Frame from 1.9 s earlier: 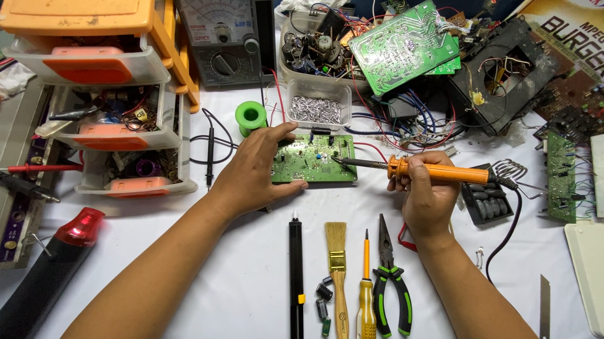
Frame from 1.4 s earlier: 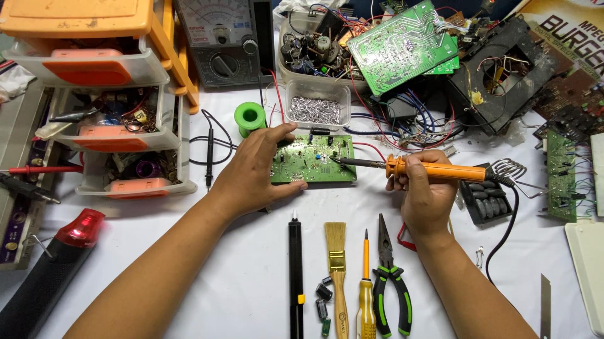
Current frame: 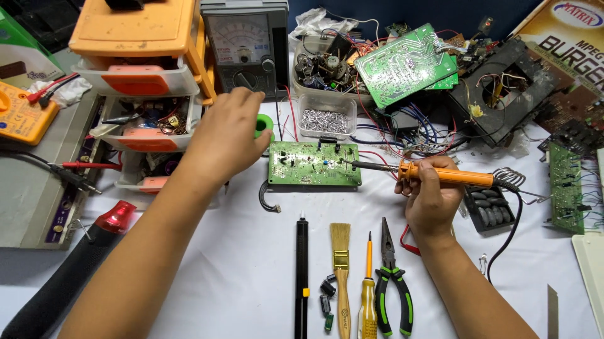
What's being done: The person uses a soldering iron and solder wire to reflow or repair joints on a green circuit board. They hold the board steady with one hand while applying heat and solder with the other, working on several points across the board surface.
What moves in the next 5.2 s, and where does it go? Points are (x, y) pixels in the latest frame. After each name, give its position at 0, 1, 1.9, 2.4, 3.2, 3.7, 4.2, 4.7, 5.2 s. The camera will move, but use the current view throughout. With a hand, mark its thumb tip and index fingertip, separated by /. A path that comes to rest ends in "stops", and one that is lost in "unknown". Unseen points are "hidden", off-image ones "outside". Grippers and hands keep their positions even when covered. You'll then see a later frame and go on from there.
orange soldering iron: (425, 172) (428, 172) (391, 190) (387, 189) (430, 173) (429, 184) (420, 189) (417, 185) (415, 186)
green solder wire spool: (262, 126) hidden (310, 213) (314, 220) (284, 169) (294, 165) (301, 161) (304, 163) hidden
left hand: (264, 131)/(262, 98) (286, 173)/(284, 182) (326, 197)/(325, 197) (334, 203)/(339, 198) (300, 159)/(298, 157) (300, 154)/(303, 149) (308, 156)/(309, 151) (310, 153)/(309, 152) (312, 153)/(310, 154)
right hand: (424, 162)/(417, 165) (425, 161)/(416, 165) (352, 214)/(382, 181) (359, 203)/(379, 182) (422, 172)/(426, 158) (427, 175)/(419, 172) (420, 181)/(410, 183) (415, 176)/(406, 178) (411, 175)/(403, 179)

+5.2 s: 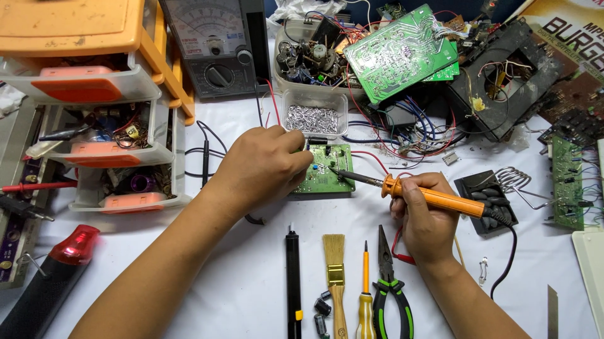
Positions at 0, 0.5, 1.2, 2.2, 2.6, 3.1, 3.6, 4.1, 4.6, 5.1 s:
green solder wire spool: hidden hidden hidden hidden (213, 223) (204, 231) stops
left hand: (299, 160)/(297, 161) (300, 160)/(297, 162) (300, 161)/(299, 162) (259, 167)/(255, 174) (227, 205)/(225, 213) (216, 210)/(215, 214) (219, 214)/(215, 219) stops
right hand: (409, 182)/(400, 184) (408, 182)/(400, 184) (410, 183)/(399, 184) (406, 189)/(398, 190) (399, 194)/(398, 193) stops

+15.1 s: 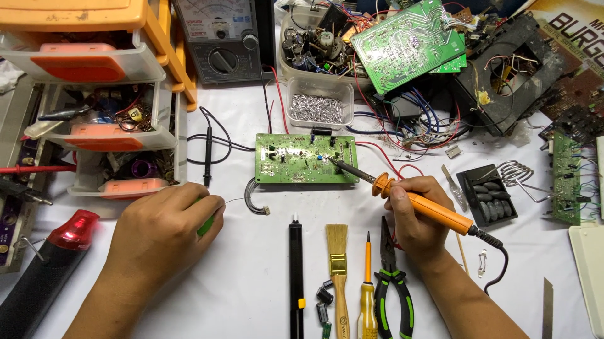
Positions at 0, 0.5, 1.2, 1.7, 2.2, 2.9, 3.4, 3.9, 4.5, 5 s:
orange soldering iron: (403, 196) (402, 196) (403, 196) (412, 199) (410, 199) (409, 199) (408, 198) (409, 199) (424, 194) (437, 193)
green solder wire spool: (205, 224) (205, 224) (204, 224) (203, 223) (205, 223) (205, 223) (205, 223) (200, 220) (196, 220) (193, 220)
left hand: (214, 202)/(208, 212) (214, 203)/(208, 211) (213, 203)/(207, 212) (211, 202)/(205, 212) (213, 204)/(206, 213) (212, 205)/(205, 213) (213, 206)/(205, 214) (208, 201)/(205, 207) (203, 209)/(195, 214) (193, 234)/(193, 200)
right hand: (398, 187)/(397, 188) (396, 189)/(395, 189) (398, 188)/(397, 188) (407, 190)/(406, 189) (406, 190)/(404, 191) (404, 190)/(403, 191) (404, 191)/(403, 192) (404, 191)/(403, 191) (423, 186)/(417, 189) (435, 185)/(429, 188)

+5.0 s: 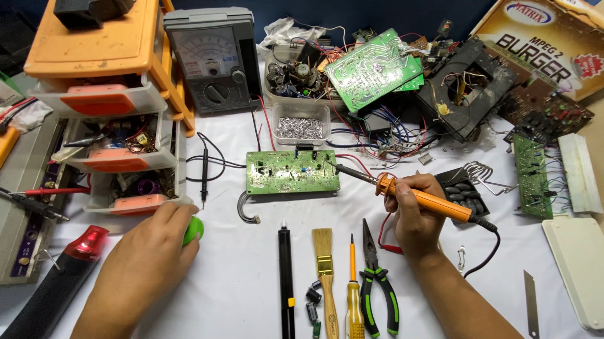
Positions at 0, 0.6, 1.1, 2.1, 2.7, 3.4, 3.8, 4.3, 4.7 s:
orange soldering iron: (406, 192) (407, 189) (406, 188) (400, 193) (386, 197) stops
left hand: (192, 242)/(192, 212) (202, 212)/(194, 204) (196, 203)/(201, 185) (270, 199)/(270, 132) (271, 197)/(274, 136) stops
right hand: (403, 184)/(399, 188) (406, 180)/(402, 182) (403, 180)/(400, 182) (396, 188)/(391, 186) (383, 191)/(378, 191) stops

